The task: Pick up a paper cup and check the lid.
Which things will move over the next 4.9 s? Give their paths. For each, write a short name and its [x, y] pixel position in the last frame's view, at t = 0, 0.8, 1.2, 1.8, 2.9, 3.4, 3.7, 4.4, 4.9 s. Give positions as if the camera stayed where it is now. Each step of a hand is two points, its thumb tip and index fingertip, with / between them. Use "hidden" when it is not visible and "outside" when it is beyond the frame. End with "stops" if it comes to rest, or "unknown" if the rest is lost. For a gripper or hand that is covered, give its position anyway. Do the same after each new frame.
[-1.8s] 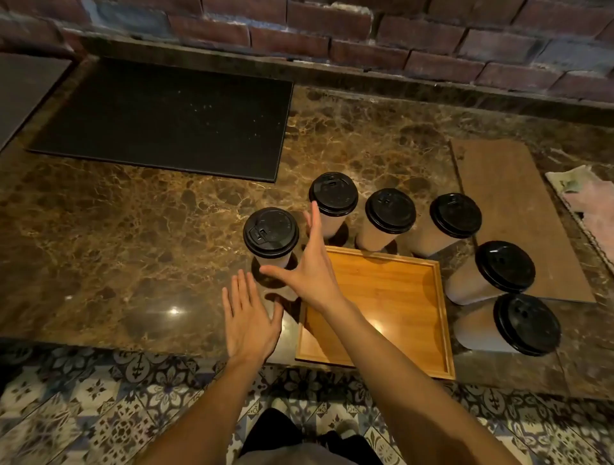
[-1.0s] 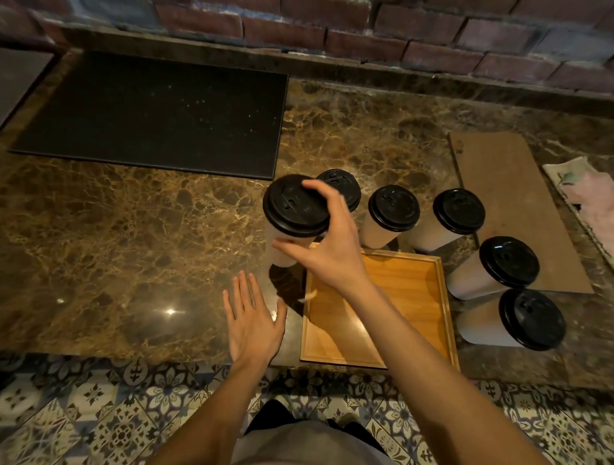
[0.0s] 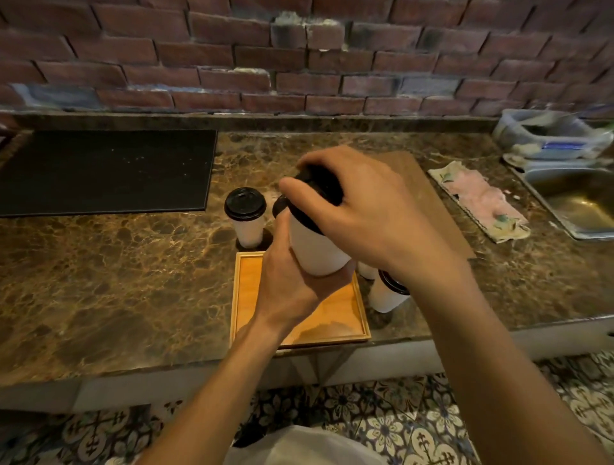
white paper cup with black lid: [317, 225] [323, 228] [322, 198] [307, 185] [305, 187] [292, 188] [293, 200] [310, 209] [313, 202]
left hand: [357, 259]/[314, 198] [334, 289]/[343, 217] [364, 239]/[323, 174] [352, 233]/[304, 166] [326, 260]/[319, 190] [331, 244]/[295, 176] [327, 246]/[287, 186] [321, 260]/[305, 202] [324, 251]/[294, 179]
right hand: [278, 180]/[298, 157] [295, 167]/[271, 130] [267, 117]/[298, 125] [258, 103]/[270, 112] [262, 106]/[230, 73] [297, 81]/[306, 31] [292, 209]/[328, 161] [280, 219]/[305, 185] [278, 220]/[308, 181]

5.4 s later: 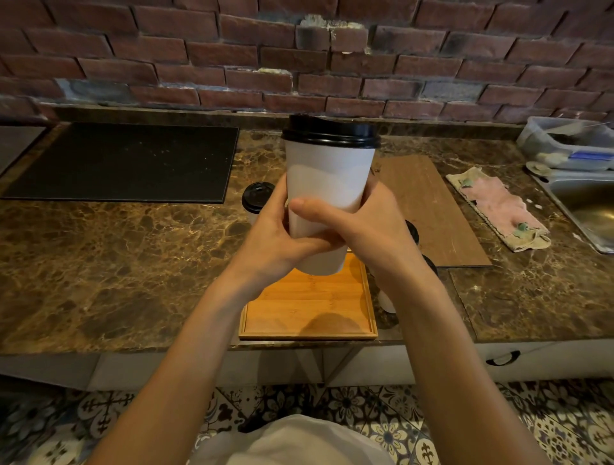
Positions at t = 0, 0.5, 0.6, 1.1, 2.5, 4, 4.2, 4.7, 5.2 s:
white paper cup with black lid: [326, 192] [328, 203] [328, 202] [325, 187] [324, 191] [319, 183] [318, 184] [319, 191] [315, 187]
left hand: [338, 241]/[321, 174] [336, 252]/[323, 184] [337, 251]/[320, 179] [338, 236]/[299, 151] [335, 243]/[321, 171] [328, 225]/[310, 159] [331, 228]/[311, 159] [327, 239]/[317, 177] [327, 230]/[309, 164]
right hand: [296, 207]/[323, 174] [313, 222]/[312, 185] [308, 220]/[312, 185] [299, 204]/[332, 166] [296, 203]/[332, 159] [290, 196]/[339, 149] [291, 197]/[341, 141] [308, 211]/[321, 158] [300, 206]/[320, 155]

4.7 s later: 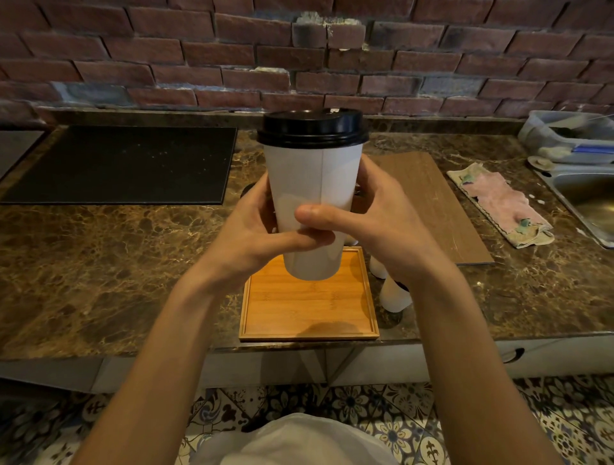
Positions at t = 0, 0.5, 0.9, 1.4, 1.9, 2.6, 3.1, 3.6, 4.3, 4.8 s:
white paper cup with black lid: [314, 192] [309, 187] [309, 185] [309, 190] [310, 188] [306, 189] [303, 198] [299, 187] [302, 195] [302, 191]
left hand: [323, 241]/[312, 177] [323, 231]/[304, 164] [324, 230]/[300, 155] [320, 236]/[305, 167] [326, 232]/[300, 155] [322, 225]/[296, 150] [315, 237]/[297, 164] [321, 226]/[288, 150] [316, 234]/[298, 161] [316, 232]/[290, 153]
right hand: [302, 213]/[315, 157] [294, 207]/[315, 154] [279, 196]/[324, 147] [298, 207]/[309, 155] [285, 202]/[311, 152] [289, 198]/[309, 156] [296, 211]/[300, 165] [268, 195]/[311, 151] [291, 206]/[301, 155] [271, 197]/[309, 149]

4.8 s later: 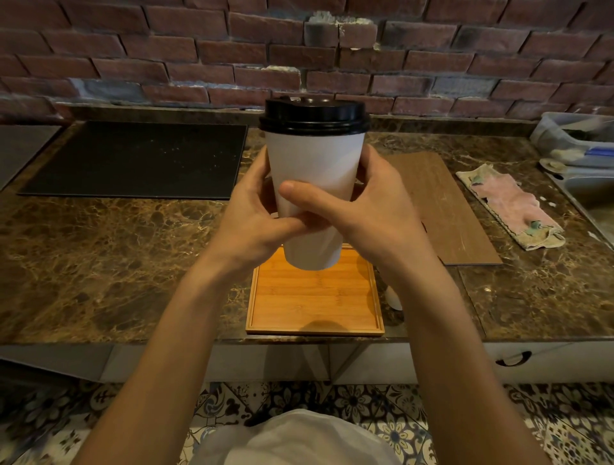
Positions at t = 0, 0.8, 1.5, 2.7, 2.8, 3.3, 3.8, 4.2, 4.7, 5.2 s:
white paper cup with black lid: [314, 182] [314, 189] [316, 178] [323, 174] [324, 174] [325, 178] [310, 171] [306, 173] [295, 219] [280, 239]
left hand: [327, 222]/[302, 145] [325, 224]/[310, 153] [327, 219]/[301, 135] [333, 223]/[313, 142] [330, 219]/[316, 145] [331, 223]/[321, 147] [323, 216]/[295, 140] [299, 221]/[279, 160] [239, 274]/[224, 253] [242, 276]/[230, 255]
right hand: [285, 186]/[321, 141] [305, 196]/[314, 149] [282, 191]/[328, 137] [296, 186]/[332, 138] [302, 187]/[326, 140] [318, 199]/[320, 150] [292, 190]/[321, 140] [284, 200]/[322, 145] [276, 243]/[310, 204] [264, 259]/[293, 226]

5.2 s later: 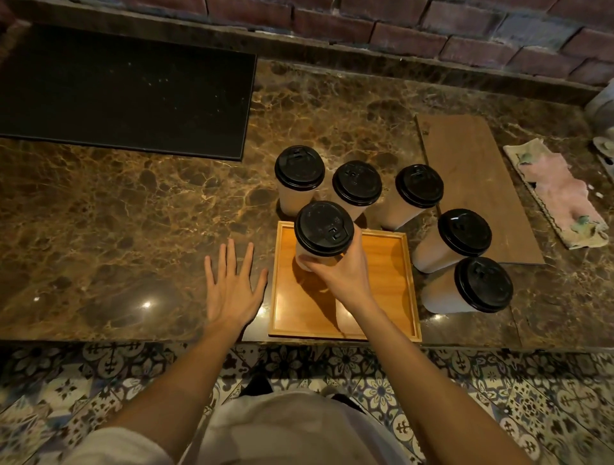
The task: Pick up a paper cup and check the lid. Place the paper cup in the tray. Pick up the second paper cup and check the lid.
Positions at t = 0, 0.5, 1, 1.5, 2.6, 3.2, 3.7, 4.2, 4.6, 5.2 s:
white paper cup with black lid: [320, 238] [302, 221] stops
white paper cup with black lid: [298, 179] [298, 179] [298, 179] [298, 179] [340, 104] [451, 261] [533, 269] [566, 226] outside outside
left hand: [263, 268]/[246, 241] [263, 265]/[246, 240] [263, 266]/[246, 240] [262, 265]/[246, 239] [262, 265]/[245, 241] [518, 395]/[473, 219] outside/[572, 290] outside outside outside
right hand: [297, 260]/[333, 217] [281, 240]/[318, 203] [340, 220]/[340, 190] [326, 180]/[265, 141] [351, 131]/[342, 33] [610, 385]/[510, 172] unknown

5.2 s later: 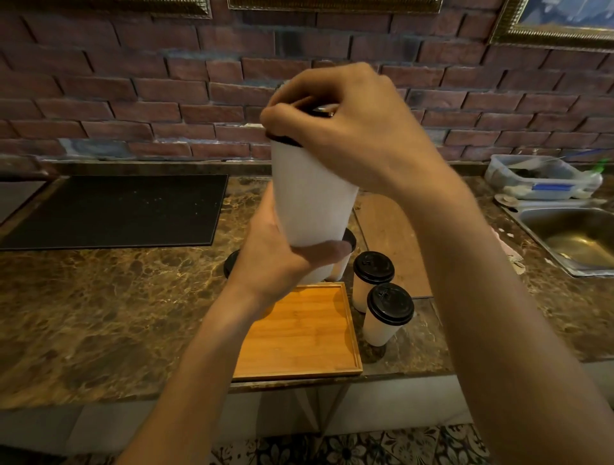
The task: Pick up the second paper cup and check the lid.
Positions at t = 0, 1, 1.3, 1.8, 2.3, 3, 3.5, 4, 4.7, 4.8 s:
white paper cup with black lid: [312, 192] [284, 191] [296, 208] [299, 203] [292, 209] [300, 209] [305, 213] [305, 202] [301, 214] [303, 219]
left hand: [351, 256]/[317, 179] [306, 255]/[295, 186] [320, 261]/[317, 205] [327, 247]/[300, 194] [309, 236]/[293, 202] [319, 257]/[310, 213] [304, 255]/[314, 216] [313, 245]/[304, 216] [306, 254]/[307, 206] [307, 258]/[308, 208]
right hand: [259, 105]/[261, 106] [290, 179]/[301, 119] [282, 220]/[282, 173] [265, 205]/[290, 162] [250, 212]/[309, 174] [265, 208]/[301, 173] [291, 218]/[290, 185] [278, 213]/[316, 170] [290, 228]/[300, 183] [293, 233]/[299, 190]

